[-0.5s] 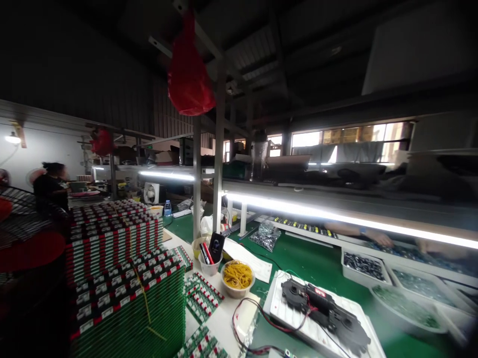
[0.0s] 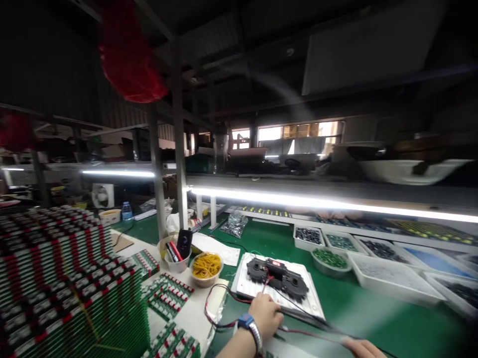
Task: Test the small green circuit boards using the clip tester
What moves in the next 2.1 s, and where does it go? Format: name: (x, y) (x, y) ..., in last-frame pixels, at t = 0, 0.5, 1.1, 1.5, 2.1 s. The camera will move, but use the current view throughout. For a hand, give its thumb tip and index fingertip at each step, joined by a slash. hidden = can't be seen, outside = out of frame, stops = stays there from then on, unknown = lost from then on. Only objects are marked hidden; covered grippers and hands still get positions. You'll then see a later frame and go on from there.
red test lead with clip: (210, 306) (218, 303) (225, 331) stops
left hand: (280, 316)/(280, 312) (278, 318)/(284, 318) outside outside outside

